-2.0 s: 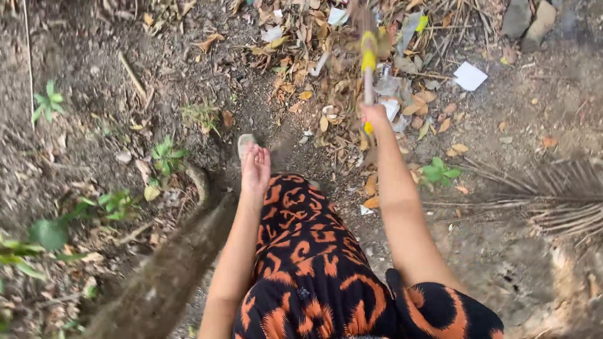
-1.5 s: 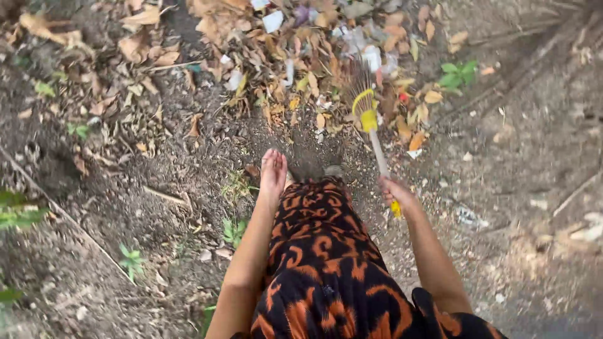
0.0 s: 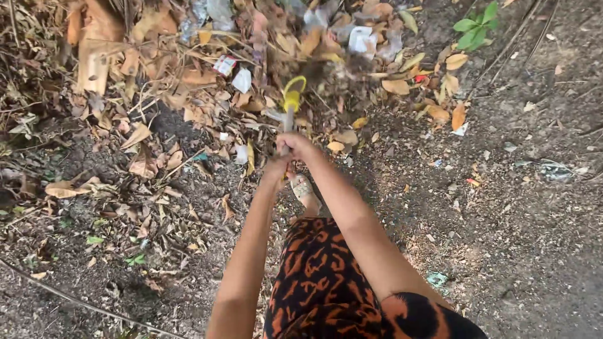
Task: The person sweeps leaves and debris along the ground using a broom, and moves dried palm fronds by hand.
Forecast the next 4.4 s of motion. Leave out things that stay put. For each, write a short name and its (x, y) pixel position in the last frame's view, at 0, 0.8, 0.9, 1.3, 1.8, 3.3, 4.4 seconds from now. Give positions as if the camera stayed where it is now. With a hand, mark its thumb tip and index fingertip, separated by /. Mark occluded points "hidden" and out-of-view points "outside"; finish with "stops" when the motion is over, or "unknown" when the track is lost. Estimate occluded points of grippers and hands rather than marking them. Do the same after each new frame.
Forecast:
broom with yellow collar: (290, 111) (354, 146) (381, 172) (292, 144) (344, 145) (464, 112) (337, 51)
long clear plastic bag: (320, 16) (320, 16) (320, 16) (320, 16) (320, 16) (320, 16) outside
left hand: (292, 156)/(290, 158) (255, 155)/(267, 157) (239, 164)/(251, 158) (176, 210)/(183, 205) (263, 162)/(269, 160) (362, 164)/(361, 159) (306, 190)/(311, 186)
right hand: (276, 141)/(280, 142) (365, 193)/(372, 196) (382, 214)/(392, 220) (282, 172)/(286, 174) (366, 216)/(367, 213) (442, 145)/(446, 141) (334, 114)/(340, 109)

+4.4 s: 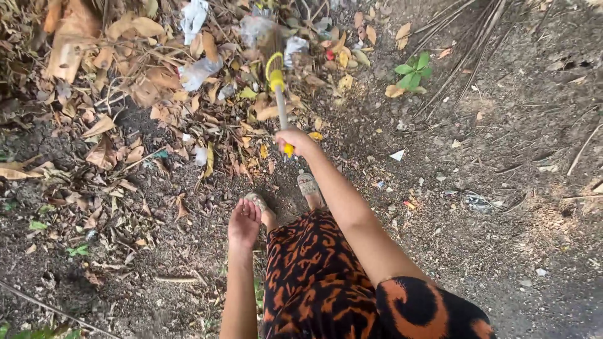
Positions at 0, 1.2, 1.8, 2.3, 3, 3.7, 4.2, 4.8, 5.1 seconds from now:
broom with yellow collar: (278, 89) (242, 143) (372, 152) (389, 85) (412, 114) (424, 31) (313, 34) outside outside
white square plastic container: (295, 47) (295, 47) (295, 47) (295, 47) (295, 47) (295, 47) (281, 43) (264, 15) (264, 15)
long clear plastic bag: (256, 27) (272, 28) (272, 28) (272, 28) (272, 28) (272, 28) (261, 3) (243, 15) (243, 15)
left hand: (238, 202)/(244, 199) (160, 219)/(165, 211) (184, 163)/(186, 158) (253, 117)/(258, 114) (287, 100)/(289, 97) (256, 103)/(260, 98) (232, 116)/(236, 110) (224, 105)/(227, 98) (224, 105)/(228, 102)
right hand: (273, 141)/(278, 137) (261, 202)/(264, 196) (360, 164)/(362, 168) (396, 150)/(399, 145) (416, 174)/(419, 163) (417, 104)/(432, 84) (313, 80)/(315, 68) (363, 29)/(367, 16) (337, 36)/(333, 35)

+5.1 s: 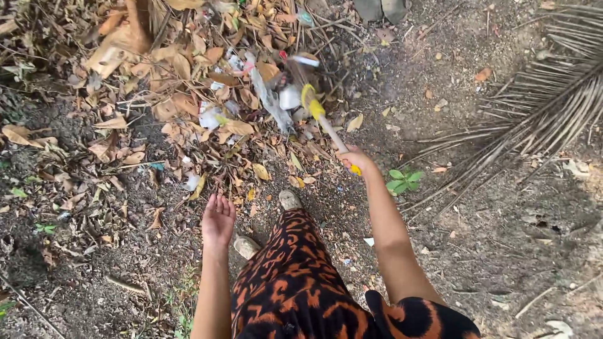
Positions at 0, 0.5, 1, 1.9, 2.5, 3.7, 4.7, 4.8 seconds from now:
broom with yellow collar: (319, 115) (356, 171) (286, 146) (252, 125) (286, 151) (218, 166) (180, 200) (177, 206)
white square plastic container: (289, 97) (289, 97) (251, 75) (241, 56) (229, 42) stops
long clear plastic bag: (269, 99) (269, 99) (252, 117) (216, 80) (205, 68) stops
left hand: (211, 198)/(216, 195) (204, 210)/(210, 204) (196, 223)/(198, 220) (208, 239)/(211, 235) (211, 290)/(212, 288) outside outside outside
right hand: (336, 157)/(335, 151) (336, 195)/(339, 196) (303, 205)/(312, 185) (273, 173)/(271, 171) (326, 196)/(328, 197) (250, 173)/(255, 173) (220, 219)/(219, 217) (227, 234)/(225, 228)

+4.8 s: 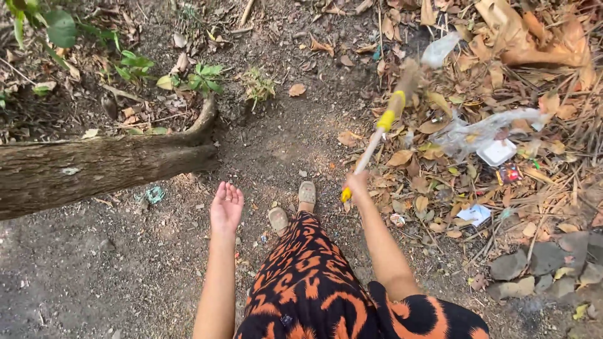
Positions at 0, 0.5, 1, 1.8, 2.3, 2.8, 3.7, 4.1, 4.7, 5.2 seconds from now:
broom with yellow collar: (383, 127) (341, 115) (291, 69) (273, 31) (362, 60) (247, 10) outside outside outside outside
left hand: (220, 186)/(222, 182) (227, 134)/(226, 125) (198, 108)/(198, 101) (178, 55)/(183, 50) (176, 29)/(179, 24) (208, 2)/outside outside outside outside outside
right hand: (348, 172)/(353, 170) (353, 142)/(348, 145) (293, 126)/(296, 124) (264, 93)/(274, 87) (339, 91)/(338, 99) (271, 45)/(265, 50) outside outside outside outside

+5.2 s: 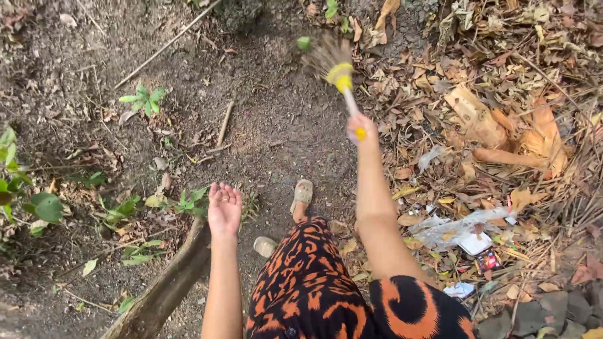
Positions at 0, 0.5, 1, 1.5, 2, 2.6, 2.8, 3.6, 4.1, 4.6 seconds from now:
broom with yellow collar: (345, 88) (413, 137) (394, 166) (451, 177) (297, 21) (372, 25) outside outside outside (529, 49)
left hand: (218, 191)/(213, 185) (237, 167)/(240, 161) (249, 158)/(251, 149) (263, 104)/(266, 98) (225, 57)/(230, 51) (257, 18)/(261, 11) (289, 14)/(291, 10) outside outside outside
right hand: (357, 111)/(357, 120) (364, 182)/(371, 179) (386, 202)/(385, 203) (409, 204)/(401, 198) (293, 69)/(293, 74) (320, 77)/(330, 77) (342, 46)/(341, 48) (413, 1)/(412, 8) outside (490, 59)/(480, 61)

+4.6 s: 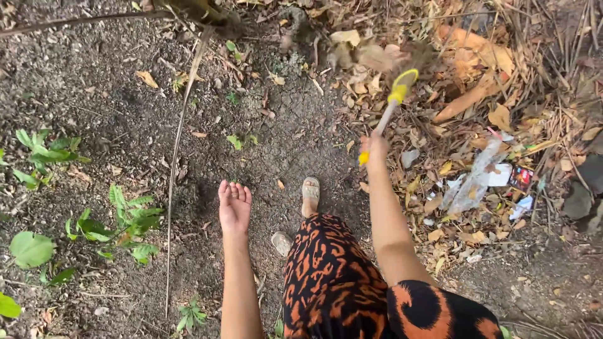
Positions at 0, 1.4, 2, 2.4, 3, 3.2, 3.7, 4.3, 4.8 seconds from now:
broom with yellow collar: (395, 100) (391, 170) (327, 55) (336, 44) (405, 104) (430, 118) (462, 127) (397, 105) (526, 148)
left hand: (226, 188)/(223, 182) (244, 172)/(245, 164) (319, 97)/(323, 111) (319, 95)/(308, 88) (372, 140)/(368, 133) (398, 162)/(393, 158) (389, 139)/(383, 136) (298, 74)/(301, 82) (396, 66)/(396, 67)
right hand: (375, 128)/(370, 134) (374, 196)/(374, 201) (311, 83)/(306, 89) (312, 61)/(311, 62) (384, 112)/(379, 114) (407, 130)/(403, 132) (426, 133)/(423, 129) (390, 117)/(386, 113) (474, 172)/(480, 170)

